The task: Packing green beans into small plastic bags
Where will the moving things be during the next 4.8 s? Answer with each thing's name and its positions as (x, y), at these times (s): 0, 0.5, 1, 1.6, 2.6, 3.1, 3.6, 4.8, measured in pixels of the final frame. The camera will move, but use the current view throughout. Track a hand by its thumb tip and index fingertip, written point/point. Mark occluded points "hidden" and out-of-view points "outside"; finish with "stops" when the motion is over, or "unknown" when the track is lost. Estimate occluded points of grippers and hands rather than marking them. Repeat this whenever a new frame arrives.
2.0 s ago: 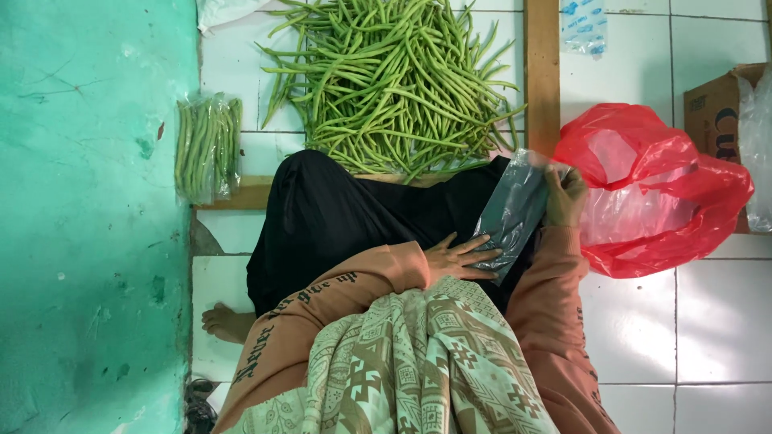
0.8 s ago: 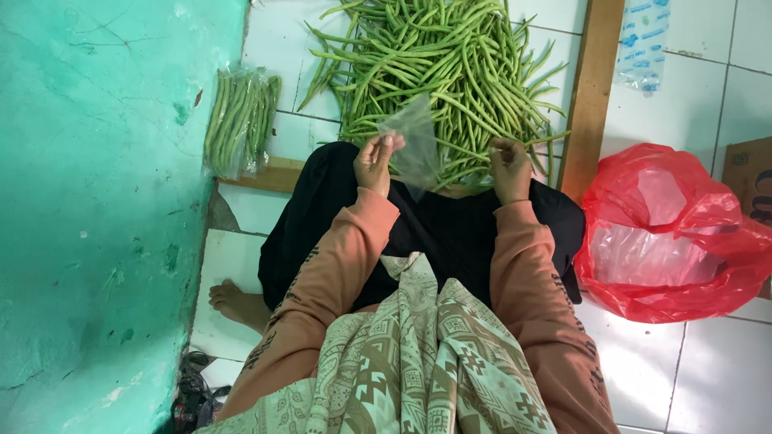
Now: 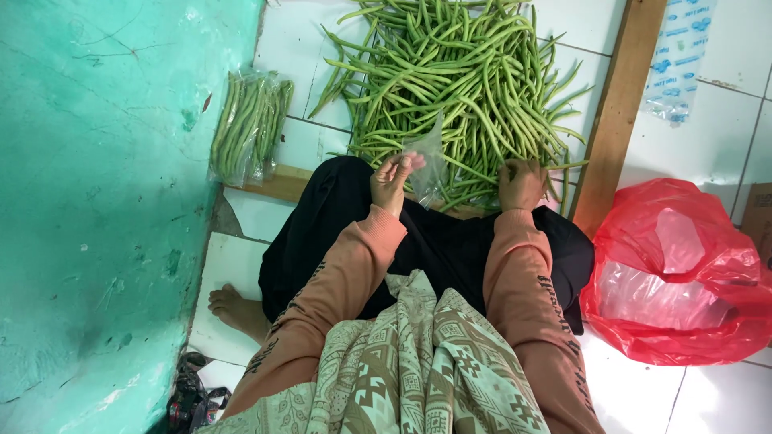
small clear plastic bag: (426, 163) (429, 167) (471, 176) (488, 191) (435, 159) (453, 161) (477, 191) (482, 190)
green bean: hidden (544, 177) (627, 236) (559, 216) hidden hidden hidden hidden
green bean: hidden hidden hidden hidden hidden (638, 164) (687, 207) (519, 191)
left hand: (409, 157)/(413, 154) (424, 170)/(420, 163) (450, 192)/(446, 186) (465, 201)/(466, 193) (415, 158)/(415, 150) (431, 165)/(429, 157) (453, 193)/(451, 187) (455, 188)/(453, 180)
right hand: (501, 168)/(508, 165) (568, 180)/(573, 178) (713, 292)/(713, 278) (611, 238)/(617, 230) (466, 174)/(466, 165) (613, 168)/(625, 159) (644, 210)/(661, 191) (552, 181)/(562, 168)

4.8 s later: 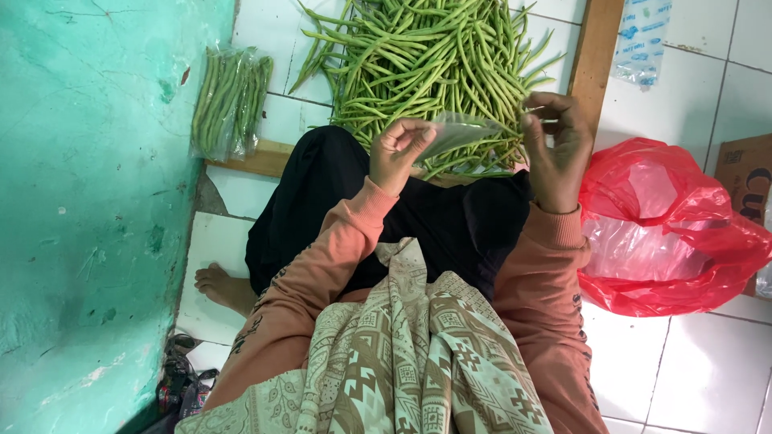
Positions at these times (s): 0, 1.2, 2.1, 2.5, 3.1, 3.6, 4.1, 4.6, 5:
small clear plastic bag: (458, 133) (441, 105) (465, 139) (469, 147) (438, 123) (421, 112) (429, 107) (446, 120) (452, 130)
green bean: hidden hidden (626, 112) (524, 132) hidden hidden hidden hidden hidden
green bean: hidden hidden hidden hidden hidden hidden hidden (656, 69) (644, 79)
left hand: (433, 132)/(430, 125) (427, 105)/(426, 100) (446, 141)/(441, 132) (448, 145)/(446, 136) (417, 113)/(415, 105) (402, 102)/(402, 98) (412, 103)/(410, 101) (424, 124)/(420, 120) (434, 131)/(429, 123)
right hand: (523, 110)/(532, 96) (489, 118)/(492, 111) (600, 123)/(621, 106) (523, 128)/(536, 120) (541, 110)/(548, 102) (486, 125)/(493, 109) (483, 99)/(490, 93) (606, 90)/(628, 76) (583, 106)/(603, 86)

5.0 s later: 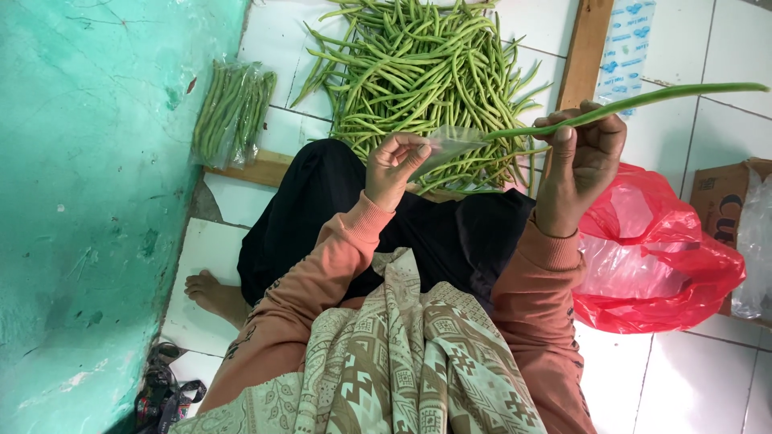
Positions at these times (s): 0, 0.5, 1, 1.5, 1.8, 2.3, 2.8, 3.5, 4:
small clear plastic bag: (448, 146) (456, 145) (458, 149) (450, 147) (453, 158) (464, 183) (436, 154) (412, 126) (411, 126)
green bean: (621, 105) (536, 123) (488, 148) (463, 142) hidden hidden hidden hidden hidden
left hand: (431, 146)/(427, 138) (434, 149)/(431, 142) (437, 149)/(432, 140) (427, 143)/(423, 136) (436, 157)/(434, 149) (442, 200)/(452, 197) (437, 195)/(430, 161) (417, 146)/(420, 141) (421, 146)/(418, 136)
right hand: (568, 126)/(586, 109) (497, 139)/(513, 121) (521, 131)/(521, 119) (503, 134)/(502, 117) (458, 167)/(456, 145) (482, 157)/(475, 144) (454, 161)/(458, 149) (465, 130)/(472, 113) (465, 128)/(468, 120)

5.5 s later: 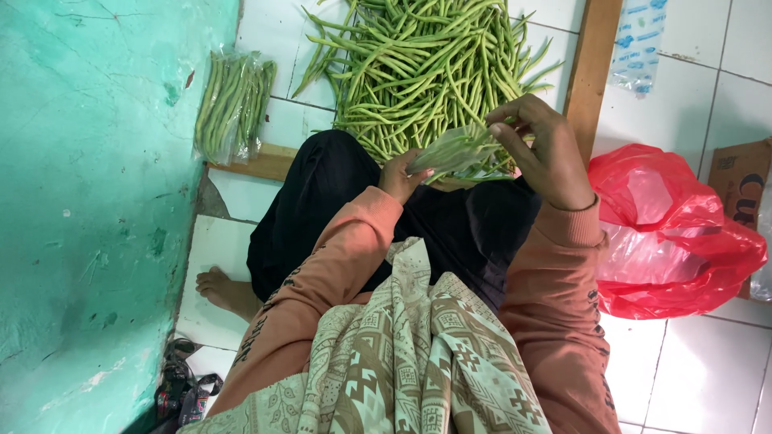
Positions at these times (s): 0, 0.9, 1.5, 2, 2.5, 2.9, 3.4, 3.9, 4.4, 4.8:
small clear plastic bag: (454, 153) (440, 153) (443, 143) (434, 143) (411, 131) (424, 133) (420, 125) (433, 127) (442, 146) (458, 159)
green bean: hidden hidden hidden hidden hidden hidden (503, 91) (555, 92) (546, 163) (473, 158)
left hand: (433, 171)/(430, 158) (430, 159)/(435, 155) (438, 162)/(438, 149) (432, 152)/(430, 135) (419, 146)/(414, 123) (429, 145)/(423, 130) (427, 145)/(422, 129) (421, 152)/(416, 132) (420, 163)/(424, 143) (436, 170)/(436, 148)
right hand: (492, 124)/(487, 117) (460, 135)/(462, 134) (450, 151)/(453, 148) (448, 150)/(449, 146) (476, 123)/(483, 112) (482, 108)/(497, 88) (506, 114)/(508, 105) (591, 120)/(593, 116) (567, 170)/(569, 161) (488, 159)/(491, 147)

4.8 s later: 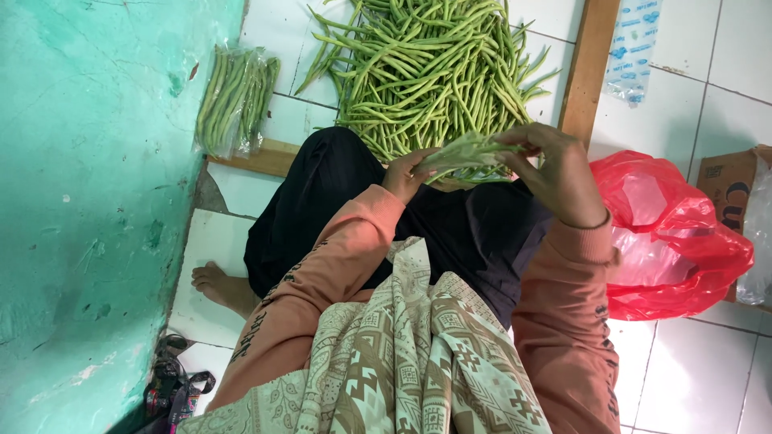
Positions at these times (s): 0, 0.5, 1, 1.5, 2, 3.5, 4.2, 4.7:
small clear plastic bag: (461, 157) (416, 121) (414, 118) (435, 126) (445, 142) (450, 161) (449, 153) (447, 154)
green bean: hidden hidden hidden (538, 109) (570, 112) (461, 140) hidden hidden
left hand: (439, 167)/(439, 146) (425, 142)/(419, 129) (426, 139)/(418, 123) (430, 149)/(423, 132) (431, 161)/(430, 140) (447, 174)/(452, 153) (440, 166)/(442, 146) (442, 171)/(442, 158)
right hand: (495, 153)/(498, 141) (502, 117)/(503, 111) (477, 144)/(484, 141) (584, 99)/(577, 98) (629, 94)/(611, 97) (478, 121)/(476, 115) (492, 118)/(514, 96) (425, 187)/(437, 177)

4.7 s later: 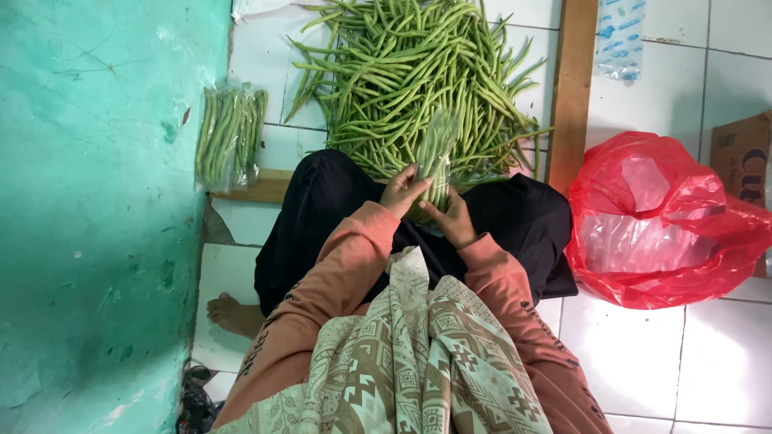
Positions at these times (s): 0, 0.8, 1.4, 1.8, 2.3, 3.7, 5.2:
small clear plastic bag: (434, 163) (525, 131) (486, 151) (489, 158) (497, 152) (459, 149) (489, 203)
left hand: (433, 179)/(432, 166) (497, 192)/(488, 143) (473, 178)/(479, 173) (493, 209)/(486, 185) (492, 205)/(483, 181) (457, 181)/(466, 172) (469, 230)/(478, 211)
right hand: (414, 199)/(427, 187) (490, 174)/(530, 152) (502, 187)/(498, 170) (497, 194)/(500, 185) (498, 192)/(498, 184) (464, 191)/(463, 174) (507, 175)/(509, 174)

